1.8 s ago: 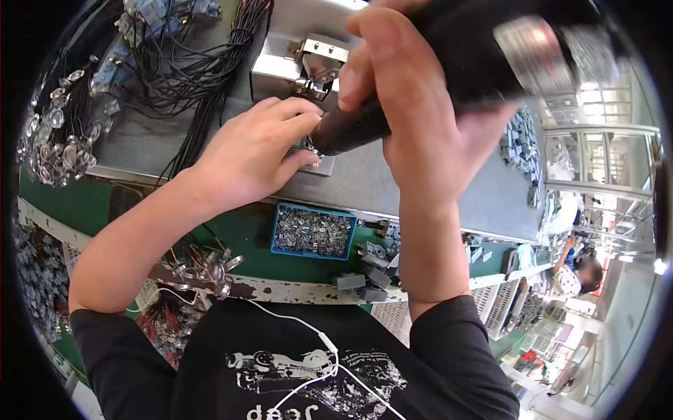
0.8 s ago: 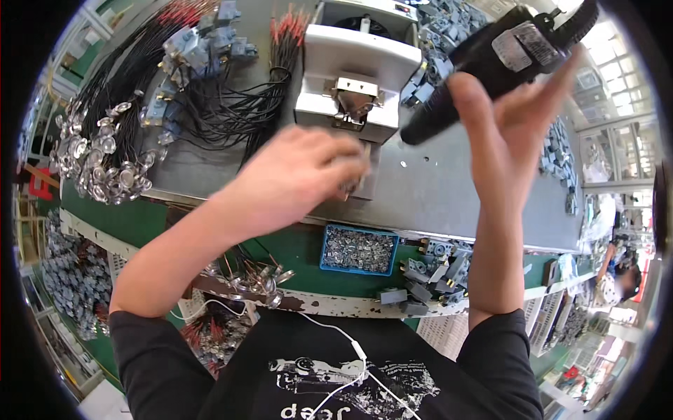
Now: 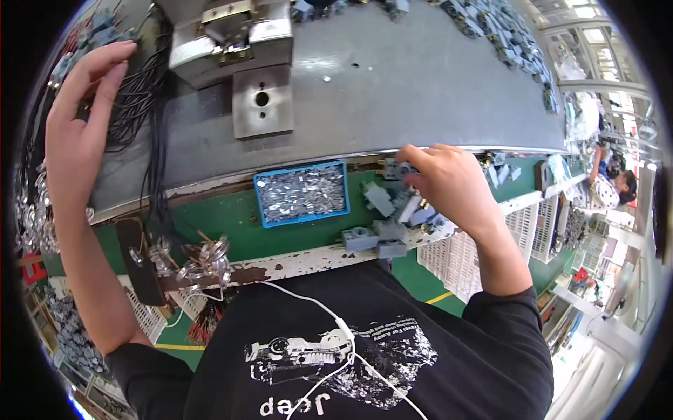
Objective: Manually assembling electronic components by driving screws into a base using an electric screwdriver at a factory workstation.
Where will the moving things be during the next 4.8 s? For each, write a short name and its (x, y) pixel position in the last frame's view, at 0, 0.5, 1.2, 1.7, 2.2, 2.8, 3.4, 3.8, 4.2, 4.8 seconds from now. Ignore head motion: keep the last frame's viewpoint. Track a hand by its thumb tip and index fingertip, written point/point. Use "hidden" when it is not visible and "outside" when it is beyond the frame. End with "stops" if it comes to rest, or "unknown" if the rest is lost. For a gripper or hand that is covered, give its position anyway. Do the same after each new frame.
grey switch base: (402, 171) (388, 136) (279, 101) (272, 98) (258, 96) stops
metal disc on black wire: hidden (233, 249) (235, 246) (245, 246) (264, 255) (338, 104) (299, 158) (319, 132) (290, 155) (271, 95)
left hand: (117, 69)/(127, 45) (165, 218)/(148, 213) (165, 233)/(171, 212) (156, 238)/(155, 225) (170, 164)/(165, 150) (223, 150)/(223, 133) (222, 159)/(230, 146) (227, 147)/(242, 136) (241, 180)/(248, 184) (246, 121)/(248, 92)
right hand: (410, 179)/(404, 162) (396, 138)/(386, 90) (275, 131)/(267, 80) (304, 104)/(265, 93) (251, 227)/(223, 160) (311, 129)/(302, 68) (285, 143)/(267, 147) (296, 157)/(288, 103) (272, 164)/(258, 150) unknown

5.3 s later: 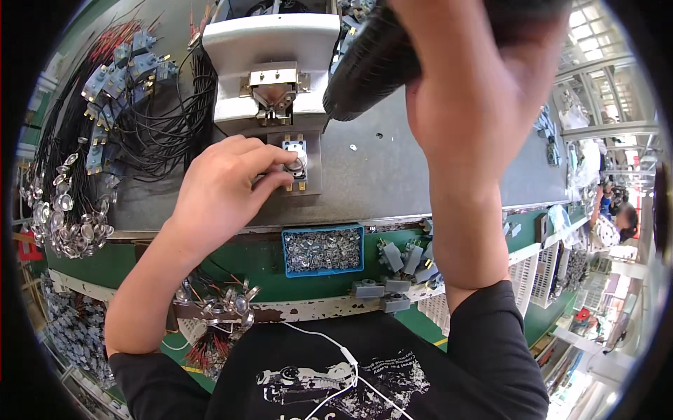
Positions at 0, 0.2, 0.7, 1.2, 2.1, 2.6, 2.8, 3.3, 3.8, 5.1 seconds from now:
black electric screwdriver: (405, 42) (413, 24) outside (398, 8) (357, 26) (373, 63) (377, 74) (419, 52) (261, 65) (428, 62)
left hand: (285, 179)/(286, 162) (286, 176)/(285, 162) (294, 181)/(288, 164) (294, 182)/(288, 165) (295, 178)/(284, 163) (295, 182)/(289, 166) (291, 175)/(291, 156) (318, 267)/(319, 263) (326, 268)/(329, 263) (294, 180)/(290, 154)

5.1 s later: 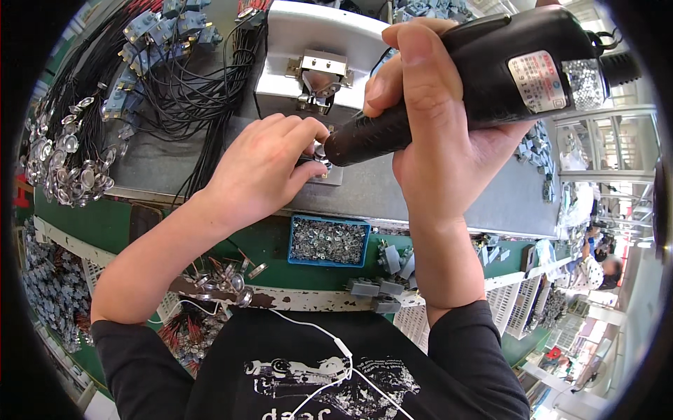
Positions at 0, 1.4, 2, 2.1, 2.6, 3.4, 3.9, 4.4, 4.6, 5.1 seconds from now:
black electric screwdriver: (473, 84) (491, 21) (499, 76) stops
grey switch base: (320, 157) (316, 166) (115, 65) (115, 65) hidden hidden hidden hidden hidden hidden
metal disc on black wire: (321, 156) (313, 170) hidden hidden hidden hidden hidden hidden hidden hidden
grey switch base: hidden hidden hidden hidden (357, 182) (326, 159) (322, 152) (321, 151) (313, 150) (317, 157)
metal disc on black wire: hidden hidden hidden hidden (259, 269) (263, 269) (266, 269) (286, 261) (289, 259) (282, 262)
bundle of black wires with metal discs: (219, 275) (219, 275) (219, 275) (219, 275) (219, 275) (199, 269) (208, 257) (213, 254) stops
left hand: (316, 168)/(319, 141) (297, 192)/(317, 159) (91, 99)/(91, 74) (114, 121)/(114, 93) (198, 227)/(195, 210) (189, 216)/(191, 209) (205, 214)/(203, 207) (221, 210)/(217, 202) (226, 205)/(222, 196) (219, 211)/(218, 202)
right hand: (408, 54)/outside (404, 41)/outside (443, 116)/(448, 95) (450, 136)/(453, 112) (367, 190)/(362, 142) (315, 170)/(324, 142) (313, 173)/(323, 124) (319, 168)/(322, 129) (314, 172)/(315, 138) (339, 164)/(314, 144)

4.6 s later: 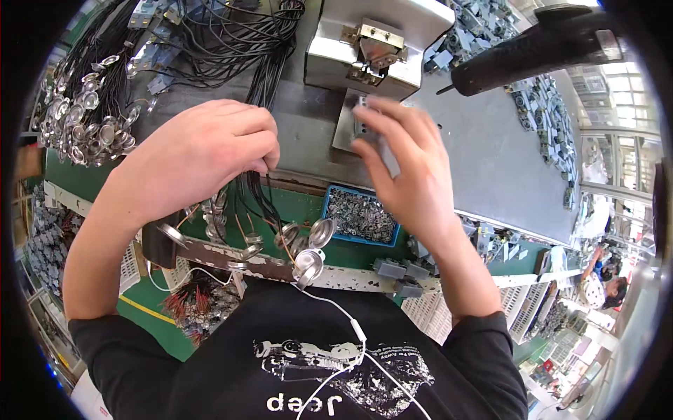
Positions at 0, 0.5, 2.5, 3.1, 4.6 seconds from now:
metal disc on black wire: (322, 232) (314, 235) (312, 236) (352, 212) (357, 224)
bundle of black wires with metal discs: (247, 218) (246, 221) (250, 231) (273, 229) (251, 223)
left hand: (260, 169)/(257, 159) (251, 176)/(251, 165) (226, 205)/(239, 196) (237, 199)/(248, 185) (289, 163)/(294, 155)
right hand: (359, 143)/(364, 108) (383, 139)/(361, 114) (272, 202)/(274, 185) (296, 191)/(299, 174) (373, 146)/(367, 124)

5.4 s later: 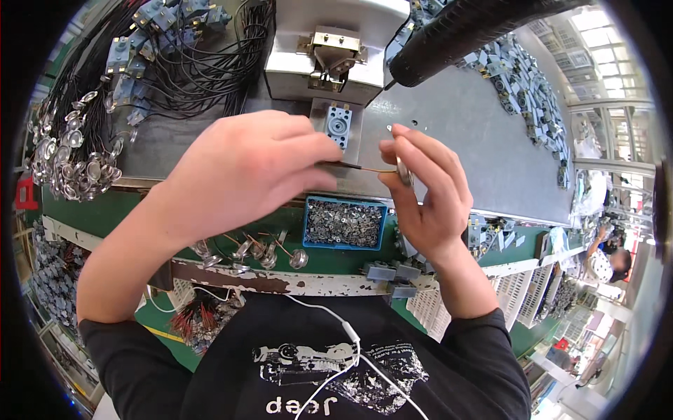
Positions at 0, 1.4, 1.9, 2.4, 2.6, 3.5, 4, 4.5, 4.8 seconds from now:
black electric screwdriver: (468, 26) (468, 26) (468, 26) (458, 43) (469, 45) outside outside (416, 5) (423, 13)
metal disc on black wire: (404, 171) (328, 208) (344, 110) (350, 127) (344, 129) (336, 129) stops
left hand: (311, 182)/(321, 159) (303, 227)/(317, 222) (316, 143)/(331, 116) (322, 150)/(328, 131) (318, 146)/(324, 129) (324, 150)/(325, 129) stops
right hand: (385, 173)/(391, 144) (346, 210)/(334, 175) (360, 167)/(364, 117) (563, 41)/(571, 18) (544, 35)/(557, 14) unknown

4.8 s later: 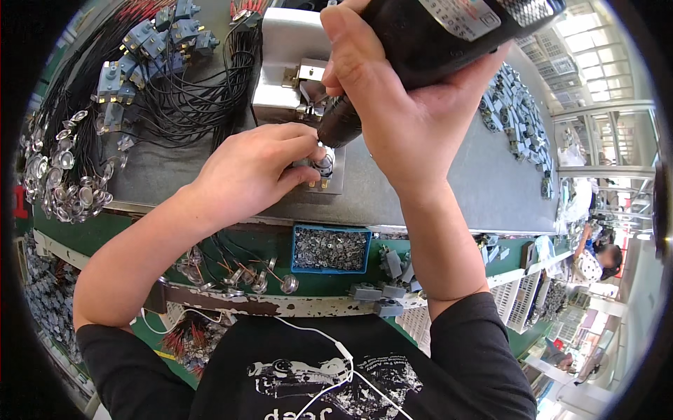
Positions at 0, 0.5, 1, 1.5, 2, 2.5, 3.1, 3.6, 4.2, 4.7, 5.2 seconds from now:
black electric screwdriver: (410, 47) (369, 72) (470, 71) (378, 9) (379, 13) (498, 109) (478, 107) (462, 88) (510, 98) (472, 30) (472, 30)
grey switch base: (323, 164) (323, 164) (323, 164) (323, 164) (323, 164) (324, 161) (321, 167) (319, 169) (319, 182) outside hidden
metal disc on black wire: (324, 164) (326, 167) (327, 160) (327, 160) (326, 162) (325, 164) (323, 168) (318, 170) (319, 185) hidden hidden
left hand: (312, 176)/(313, 156) (311, 180)/(311, 157) (308, 261)/(312, 258) (321, 266)/(330, 261) (319, 202)/(328, 195) (320, 181)/(315, 168) (319, 179)/(324, 150) (319, 180)/(319, 149) (313, 201)/(328, 169) outside (196, 182)/(184, 173)
right hand: (321, 33)/outside (329, 21)/outside (492, 29)/(564, 25) outside outside (394, 29)/(417, 11) (408, 71)/(409, 57) (352, 90)/(364, 58) (463, 52)/outside (415, 83)/(421, 60) (451, 145)/(436, 128)

